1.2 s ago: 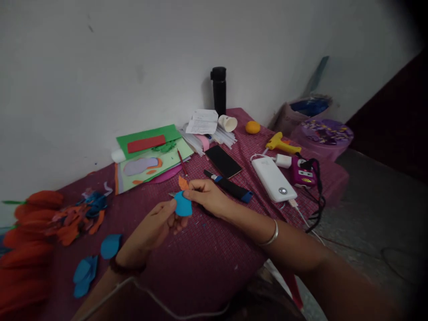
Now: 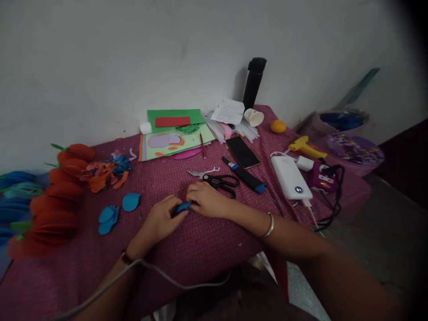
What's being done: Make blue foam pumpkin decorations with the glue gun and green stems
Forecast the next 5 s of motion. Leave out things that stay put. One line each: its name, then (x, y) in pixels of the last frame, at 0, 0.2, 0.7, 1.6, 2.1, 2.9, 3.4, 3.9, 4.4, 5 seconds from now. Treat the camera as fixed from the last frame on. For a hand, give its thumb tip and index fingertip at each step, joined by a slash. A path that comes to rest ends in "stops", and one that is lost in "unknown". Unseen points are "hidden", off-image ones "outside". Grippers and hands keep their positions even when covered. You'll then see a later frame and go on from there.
stack of blue foam cutouts with orange scrap: (183, 208) (184, 209) (180, 208) (160, 221) (134, 237) (157, 213) (165, 212) (169, 213) (169, 215) (172, 208)
left hand: (185, 211)/(182, 213) (185, 208)/(183, 215) (182, 209)/(185, 209) (162, 221)/(159, 220) (139, 244)/(129, 235) (153, 214)/(151, 208) (162, 215)/(157, 208) (165, 232)/(164, 199) (166, 220)/(161, 216) (168, 218)/(166, 213)
right hand: (190, 206)/(191, 205) (189, 206)/(191, 206) (187, 204)/(187, 205) (192, 201)/(189, 202) (181, 213)/(188, 218) (166, 215)/(170, 216) (170, 215)/(174, 216) (174, 214)/(175, 210) (172, 212)/(172, 216) (174, 209)/(180, 207)

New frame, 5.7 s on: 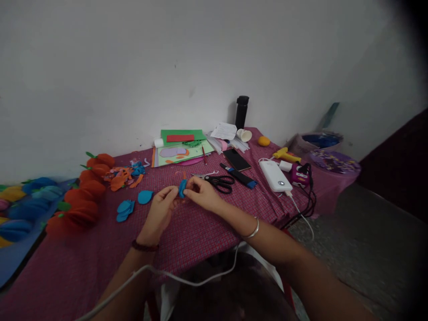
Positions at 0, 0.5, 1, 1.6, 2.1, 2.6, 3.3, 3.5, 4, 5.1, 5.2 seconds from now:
right hand: (183, 193)/(189, 191) (180, 203)/(185, 192) (182, 200)/(185, 193) (184, 197)/(183, 188) (184, 196)/(185, 188) (185, 193)/(184, 188) (183, 197)/(185, 192) (184, 196)/(185, 192) (186, 193)/(186, 192) stops

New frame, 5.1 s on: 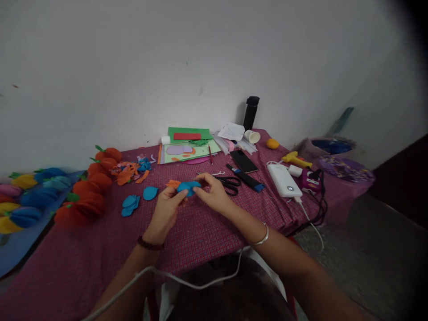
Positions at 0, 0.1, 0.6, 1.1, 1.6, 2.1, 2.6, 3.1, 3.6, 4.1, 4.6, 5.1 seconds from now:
stack of blue foam cutouts with orange scrap: (187, 187) (186, 188) (189, 191) (190, 191) (192, 197) (191, 202) (193, 186) (186, 187) (187, 192) (186, 189) (191, 185) (189, 191)
left hand: (188, 191)/(184, 194) (189, 191)/(185, 194) (181, 185)/(184, 187) (185, 191)/(181, 184) (181, 192)/(187, 184) (186, 196)/(187, 185) (187, 195)/(189, 180) (188, 187)/(187, 197) (190, 190)/(188, 199) (189, 188)/(186, 198) (191, 194)/(183, 174) (190, 193)/(188, 190)
right hand: (195, 188)/(194, 183) (193, 190)/(193, 185) (198, 192)/(192, 193) (200, 182)/(196, 179) (192, 194)/(190, 181) (191, 200)/(187, 189) (194, 187)/(194, 177) (195, 187)/(191, 173) (193, 191)/(186, 180) (195, 189)/(192, 190) (196, 185)/(200, 187) (193, 190)/(195, 191)

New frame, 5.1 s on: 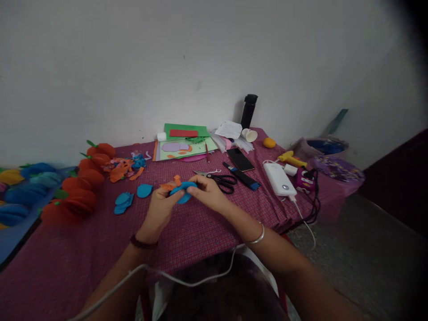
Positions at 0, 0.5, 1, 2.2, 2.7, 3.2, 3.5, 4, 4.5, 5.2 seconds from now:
stack of blue foam cutouts with orange scrap: (184, 189) (185, 191) (187, 184) (183, 185) (183, 187) (184, 190) (191, 213) (200, 243) (204, 245) (201, 249)
yellow glue gun: (290, 159) (290, 159) (290, 159) (290, 159) (287, 154) (317, 146) (348, 138) (260, 241) (255, 256) (244, 266)
right hand: (187, 188)/(190, 189) (183, 197)/(188, 195) (184, 191)/(189, 191) (189, 191)/(192, 189) (291, 151)/(292, 149) unknown

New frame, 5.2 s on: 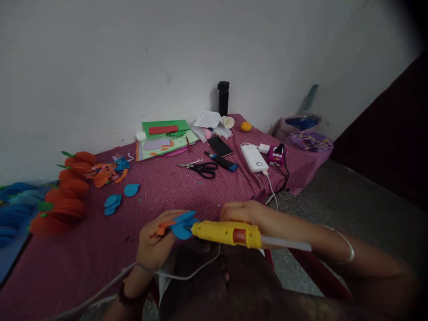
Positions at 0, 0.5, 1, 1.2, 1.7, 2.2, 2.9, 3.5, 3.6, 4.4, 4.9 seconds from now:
stack of blue foam cutouts with orange scrap: (182, 225) (185, 227) (189, 228) (189, 225) (189, 225) (188, 224) (179, 226) (177, 220) (178, 221) (177, 223) (174, 222)
yellow glue gun: (226, 234) (223, 232) (223, 225) (223, 227) (223, 227) (223, 228) (227, 225) (227, 224) (227, 226) stops
left hand: (183, 224)/(188, 217) (185, 227)/(188, 221) (186, 229)/(189, 223) (185, 231)/(187, 224) (183, 230)/(186, 222) (184, 230)/(187, 221) (184, 230)/(181, 218) (185, 225)/(179, 222) (184, 225)/(179, 225) (181, 223)/(180, 220) (177, 224)/(177, 222)
right hand: (230, 242)/(230, 238) (229, 250)/(227, 239) (224, 244)/(228, 233) (222, 247)/(228, 233) (222, 247)/(228, 234) (221, 249)/(228, 235) (224, 247)/(230, 233) (222, 245)/(229, 232) (222, 246)/(228, 233) (222, 244)/(228, 232) (222, 242)/(230, 230)

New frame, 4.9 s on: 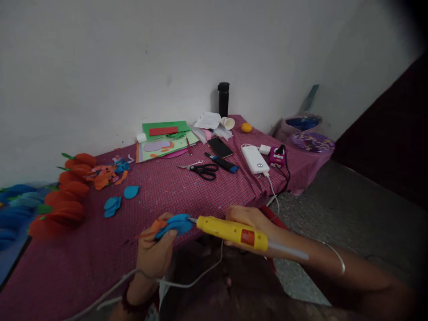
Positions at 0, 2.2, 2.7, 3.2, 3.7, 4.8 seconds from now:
stack of blue foam cutouts with orange scrap: (174, 226) (174, 191) (186, 200) (190, 207) (188, 205) (187, 209)
yellow glue gun: (231, 233) (260, 140) stops
left hand: (177, 228)/(177, 225) (182, 194)/(178, 194) (191, 204)/(193, 210) (190, 202)/(193, 209) (195, 204)/(193, 218) (185, 197)/(180, 208)
right hand: (223, 247)/(232, 234) (254, 131)/(258, 129) (191, 208)/(186, 186) (187, 203)/(184, 194) (192, 194)/(194, 199) (202, 202)/(202, 204)

